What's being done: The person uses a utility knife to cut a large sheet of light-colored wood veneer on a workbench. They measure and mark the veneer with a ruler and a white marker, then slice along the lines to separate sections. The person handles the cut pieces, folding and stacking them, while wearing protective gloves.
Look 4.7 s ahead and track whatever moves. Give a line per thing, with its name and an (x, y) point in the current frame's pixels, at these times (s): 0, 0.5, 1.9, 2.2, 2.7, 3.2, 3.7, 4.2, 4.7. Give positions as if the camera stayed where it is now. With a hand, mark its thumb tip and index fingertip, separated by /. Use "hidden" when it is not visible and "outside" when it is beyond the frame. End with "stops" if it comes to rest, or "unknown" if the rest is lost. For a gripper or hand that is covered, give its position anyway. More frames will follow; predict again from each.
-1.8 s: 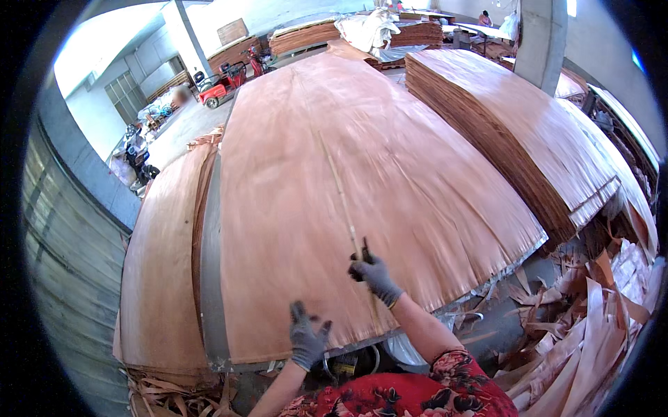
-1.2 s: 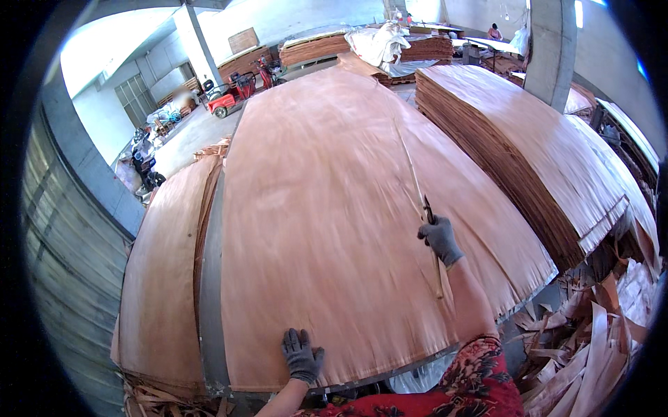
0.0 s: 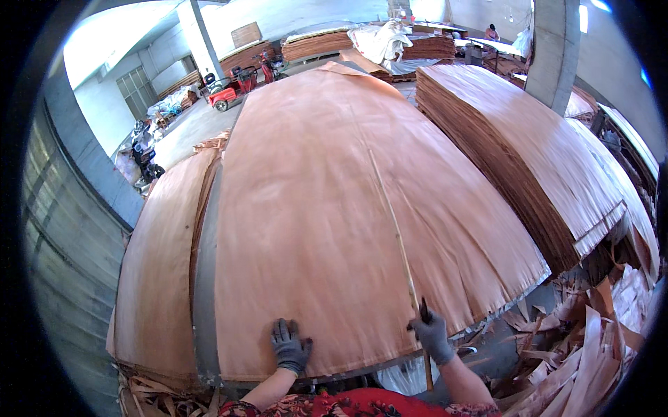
long thin bamboo stick: (398, 235) (387, 191) (432, 299) (420, 272) (412, 264) (410, 243) (409, 239) (404, 238) (408, 250)
black utility knife: (424, 312) (409, 252) (434, 349) (450, 336) (441, 329) (441, 329) (444, 330) (434, 330) (439, 330)
large wood veneer sheet: (350, 214) (350, 214) (350, 214) (350, 214) (354, 255) (354, 222) (351, 225) (354, 227) (360, 226)
left hand: (310, 342)/(293, 322) (310, 343)/(293, 323) (244, 385)/(219, 379) (269, 390)/(274, 387) (282, 372)/(295, 368) (235, 356)/(245, 354) (238, 363)/(244, 359) (227, 354)/(237, 350) (232, 358)/(242, 354)
right hand: (414, 321)/(413, 315) (397, 264)/(397, 260) (447, 337)/(437, 344) (444, 334)/(435, 343) (431, 330)/(424, 339) (431, 331)/(427, 341) (433, 333)/(432, 341) (424, 338)/(421, 345) (427, 335)/(424, 342)

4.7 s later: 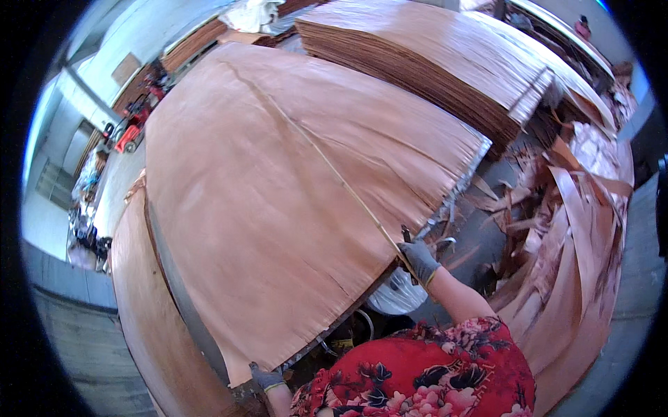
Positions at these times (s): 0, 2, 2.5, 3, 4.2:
black utility knife: (406, 236) (270, 334) (215, 380) outside outside
large wood veneer sheet: (287, 177) (270, 171) stops
left hand: (249, 362)/(255, 353) outside outside outside (387, 412)/(383, 407)
right hand: (398, 245)/(399, 254) (273, 342)/(279, 337) (222, 383)/(223, 382) outside outside

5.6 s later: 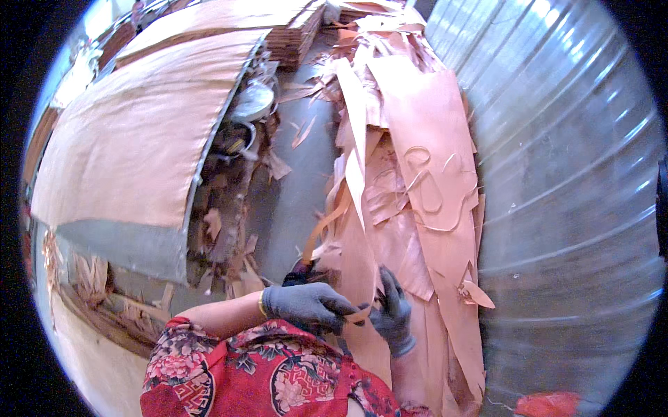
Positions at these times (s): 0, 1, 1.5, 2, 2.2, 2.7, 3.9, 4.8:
black utility knife: (380, 299) (206, 262) (165, 276) (121, 290) (90, 315) (178, 266) (110, 243) (96, 257)
long tapered veneer strip: (357, 208) (135, 245) (170, 390) (163, 296) (130, 284) (108, 286) (94, 230) (100, 188)
left hand: (341, 325)/(354, 319) (118, 271)/(129, 255) unknown
right hand: (370, 303)/(382, 280) (193, 275)/(194, 267) (258, 245)/(248, 251) (112, 276)/(114, 281) (85, 310)/(89, 308) (174, 230)/(179, 225) (109, 232)/(112, 235) (98, 245)/(100, 248)

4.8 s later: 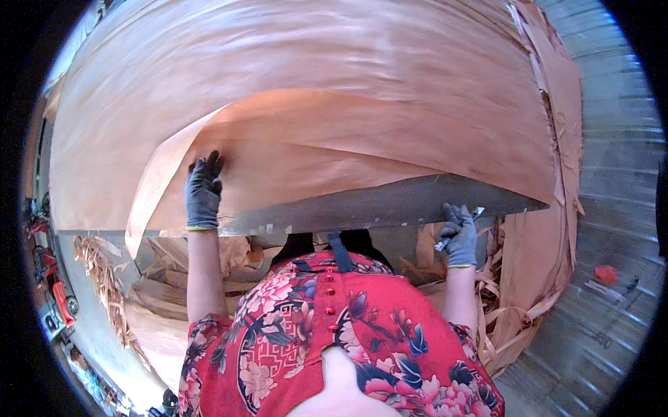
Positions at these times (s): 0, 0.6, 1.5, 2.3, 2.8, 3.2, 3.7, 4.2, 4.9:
black utility knife: (467, 221) (451, 202) (462, 215) (471, 216) (475, 213) (467, 210) (342, 189) (358, 181) (330, 192)
long tapered veneer strip: (282, 117) (309, 114) (340, 184) (332, 190) (328, 205) (308, 210) (292, 205) (243, 197) (224, 205)
left hand: (200, 164)/(207, 152) (319, 154)/(323, 140) (208, 228)/(208, 221) (208, 241)/(209, 232) (216, 248)/(217, 237) (233, 254)/(229, 251) (197, 244)/(198, 243) (152, 221)/(131, 231) (153, 220)/(136, 220)
right hand: (465, 205)/(456, 207) (450, 188)/(442, 190) (457, 204)/(454, 211) (464, 207)/(461, 215) (466, 210)/(464, 218) (457, 209)/(459, 216) (333, 194)/(346, 195) (346, 187)/(361, 191) (315, 194)/(327, 202)

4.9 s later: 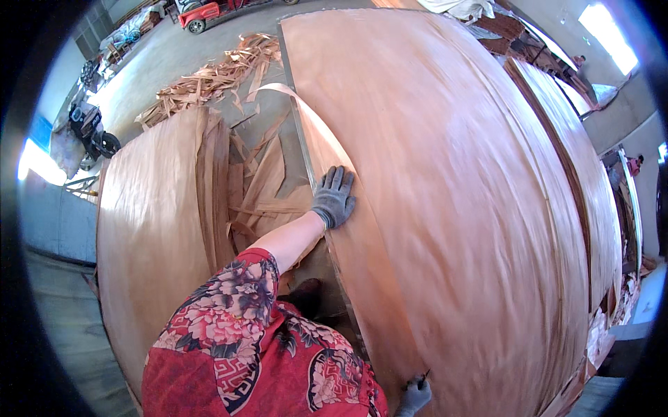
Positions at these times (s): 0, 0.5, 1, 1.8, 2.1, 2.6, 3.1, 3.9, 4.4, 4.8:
black utility knife: (422, 382) (395, 300) (399, 303) (340, 141) (322, 81) (311, 83) (313, 79) (297, 51) stops
long tapered veneer strip: (360, 261) (362, 230) (354, 215) (348, 190) stops
left hand: (352, 198)/(349, 172) (352, 210)/(354, 182) (331, 130)/(326, 109) (293, 87)/(286, 76) (275, 79)/(260, 65) (273, 76)/(260, 61) (291, 62)/(281, 47) (290, 57)/(286, 45) stops
right hand: (418, 372)/(411, 379) (387, 297)/(388, 307) (391, 302)/(390, 313) (339, 145)/(338, 147) (320, 86)/(327, 85) (315, 87)/(320, 83) (314, 82)/(320, 80) (298, 53)/(303, 55) stops

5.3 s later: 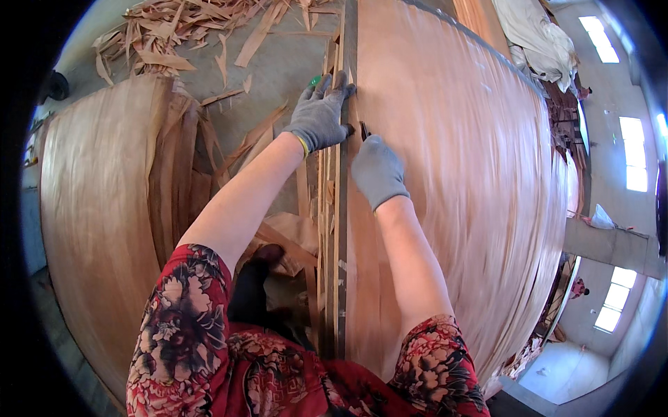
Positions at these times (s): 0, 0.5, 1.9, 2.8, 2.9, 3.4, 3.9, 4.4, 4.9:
black utility knife: (364, 131) (368, 196) hidden (344, 335) (345, 339) (353, 368) outside (361, 412) outside
left hand: (348, 125)/(350, 86) (359, 127)/(356, 82) (372, 276)/(387, 263) (346, 256)/(365, 235) (354, 262)/(372, 242) (364, 320)/(376, 304) (363, 302)/(378, 290) (365, 398)/(377, 397) (358, 382)/(372, 382)
right hand: (364, 153)/(372, 151) (367, 221)/(376, 215) (343, 326)/(350, 317) (339, 347)/(344, 339) (341, 350)/(346, 342) (345, 377)/(350, 369) outside (355, 416)/(359, 413) outside

